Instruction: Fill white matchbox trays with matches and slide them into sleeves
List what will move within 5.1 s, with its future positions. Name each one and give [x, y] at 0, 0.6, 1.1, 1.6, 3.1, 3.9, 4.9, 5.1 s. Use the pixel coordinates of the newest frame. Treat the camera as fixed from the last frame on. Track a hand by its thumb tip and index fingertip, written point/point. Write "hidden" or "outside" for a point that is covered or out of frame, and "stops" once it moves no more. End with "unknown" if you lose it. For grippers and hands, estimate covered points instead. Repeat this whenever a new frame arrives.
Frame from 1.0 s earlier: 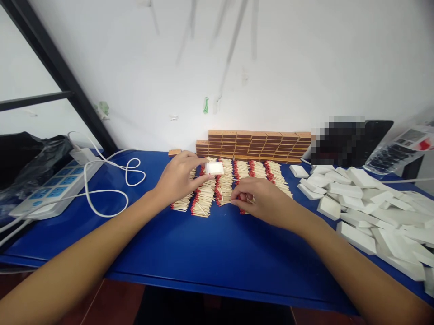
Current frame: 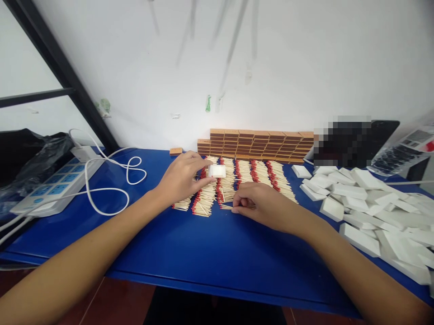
white matchbox tray: [218, 171] [218, 172] [221, 172] [228, 182] [221, 172] stops
small bunch of red-tipped matches: [227, 208] [227, 211] [226, 201] [229, 183] hidden hidden hidden hidden
left hand: [215, 178]/[214, 165] [216, 181]/[215, 166] [218, 182]/[217, 168] [227, 195]/[228, 175] [219, 181]/[218, 167] stops
right hand: [236, 207]/[238, 211] [237, 209]/[237, 214] [235, 197]/[238, 203] [238, 185]/[238, 187] [238, 203]/[238, 208] [237, 196]/[238, 201] [239, 197]/[238, 202] [238, 202]/[236, 207]

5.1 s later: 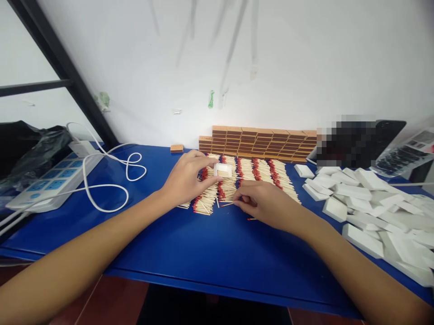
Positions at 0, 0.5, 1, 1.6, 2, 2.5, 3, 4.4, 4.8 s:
white matchbox tray: [223, 170] [223, 171] [223, 171] [224, 172] [224, 175] [229, 181] [230, 180] [226, 171] [226, 169]
small bunch of red-tipped matches: [228, 204] [227, 207] [229, 207] [226, 208] [233, 188] [232, 181] [232, 181] hidden hidden
left hand: [222, 179]/[220, 164] [222, 179]/[221, 165] [222, 180]/[220, 165] [221, 180]/[221, 165] [222, 182]/[221, 167] [231, 192]/[230, 174] [234, 191]/[231, 174] [225, 178]/[222, 163] [226, 178]/[222, 162]
right hand: [239, 201]/[238, 206] [240, 205]/[238, 209] [240, 208]/[243, 212] [236, 206]/[236, 210] [241, 189]/[242, 192] [241, 183]/[241, 185] [241, 181]/[240, 184] [237, 198]/[237, 203] [235, 201]/[236, 206]

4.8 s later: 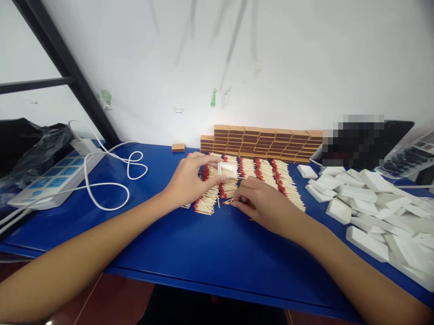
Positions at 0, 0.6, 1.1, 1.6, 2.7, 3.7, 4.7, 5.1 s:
white matchbox tray: [227, 169] [226, 173] [231, 180] [227, 172] [232, 181] [227, 173] [224, 172] [230, 179]
small bunch of red-tipped matches: [228, 202] [231, 197] [234, 180] hidden hidden hidden hidden hidden
small bunch of red-tipped matches: hidden [230, 208] [230, 208] [229, 209] [234, 182] hidden hidden hidden
small bunch of red-tipped matches: hidden hidden hidden hidden hidden [232, 201] [231, 202] [234, 182]
left hand: [227, 178]/[224, 162] [226, 181]/[223, 167] [236, 191]/[232, 174] [227, 178]/[223, 165] [235, 192]/[232, 174] [228, 180]/[223, 166] [226, 179]/[222, 166] [233, 190]/[230, 172]
right hand: [236, 201]/[237, 207] [236, 194]/[240, 199] [243, 180]/[244, 184] [240, 203]/[230, 203] [243, 183]/[243, 186] [242, 199]/[240, 204] [241, 198]/[244, 206] [243, 182]/[244, 187]

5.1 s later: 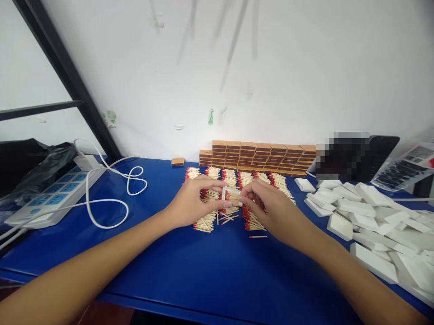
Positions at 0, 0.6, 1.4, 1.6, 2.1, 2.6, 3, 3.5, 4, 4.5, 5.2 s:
white matchbox tray: [229, 194] [230, 195] [231, 201] [230, 200] [223, 182] [225, 185] [226, 186] [225, 188] [225, 189] [224, 189] [230, 196]
small bunch of red-tipped matches: [228, 219] [228, 219] [228, 219] [228, 219] [228, 219] [226, 222] [228, 223] [229, 226] [228, 226] [232, 211] [234, 198]
left hand: [233, 206]/[229, 188] [233, 208]/[230, 189] [234, 214]/[234, 194] [234, 213]/[233, 193] [224, 190]/[219, 176] [225, 193]/[220, 177] [225, 195]/[221, 179] [225, 196]/[222, 180] [225, 196]/[222, 181] [225, 197]/[221, 183] [233, 208]/[231, 189]
right hand: [243, 198]/[243, 202] [244, 201]/[242, 206] [240, 205]/[241, 210] [241, 204]/[238, 208] [235, 217]/[235, 219] [239, 220]/[237, 225] [242, 225]/[242, 229] [240, 223]/[240, 228] [241, 224]/[241, 230] [242, 210]/[243, 216] [244, 200]/[244, 203]

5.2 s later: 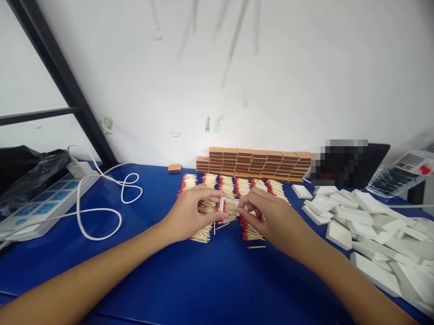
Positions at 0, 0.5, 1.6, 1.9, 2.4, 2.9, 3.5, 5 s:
white matchbox tray: [227, 205] [229, 205] [222, 194] [222, 192] [223, 192] [222, 196] [227, 202] [227, 201]
small bunch of red-tipped matches: hidden hidden [221, 224] [222, 224] [228, 225] [232, 226] [231, 204] hidden
left hand: [230, 217]/[228, 197] [230, 215]/[227, 198] [222, 201]/[217, 186] [223, 200]/[217, 185] [222, 200]/[217, 185] [224, 205]/[219, 189] [230, 213]/[226, 196] [229, 211]/[224, 194]
right hand: [242, 208]/[242, 212] [242, 209]/[243, 212] [233, 226]/[225, 229] [233, 226]/[226, 231] [237, 227]/[238, 231] [241, 218]/[244, 223] [242, 207]/[241, 208] [243, 205]/[244, 209]

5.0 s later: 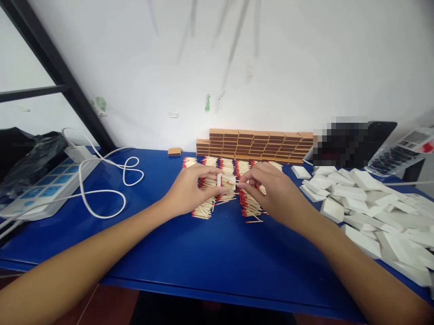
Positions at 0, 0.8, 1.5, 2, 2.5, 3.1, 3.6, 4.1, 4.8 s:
white matchbox tray: [227, 181] [221, 173] [222, 174] [222, 177] [221, 177] [227, 182] [223, 175] stops
small bunch of red-tipped matches: hidden [221, 204] [226, 206] [223, 210] [229, 197] [229, 183] hidden hidden hidden
small bunch of red-tipped matches: hidden hidden hidden hidden [225, 210] [225, 210] [223, 214] [225, 211] [226, 200]
left hand: [228, 191]/[223, 175] [221, 181]/[217, 166] [221, 183]/[217, 167] [223, 184]/[218, 169] [222, 185]/[219, 170] [230, 194]/[226, 176] [225, 183]/[218, 169] stops
right hand: [241, 184]/[243, 188] [231, 203]/[226, 208] [234, 203]/[233, 205] [231, 205]/[234, 211] [236, 193]/[239, 199] [239, 183]/[237, 186] [231, 211]/[225, 211] [232, 208]/[233, 213] [234, 196]/[236, 201]

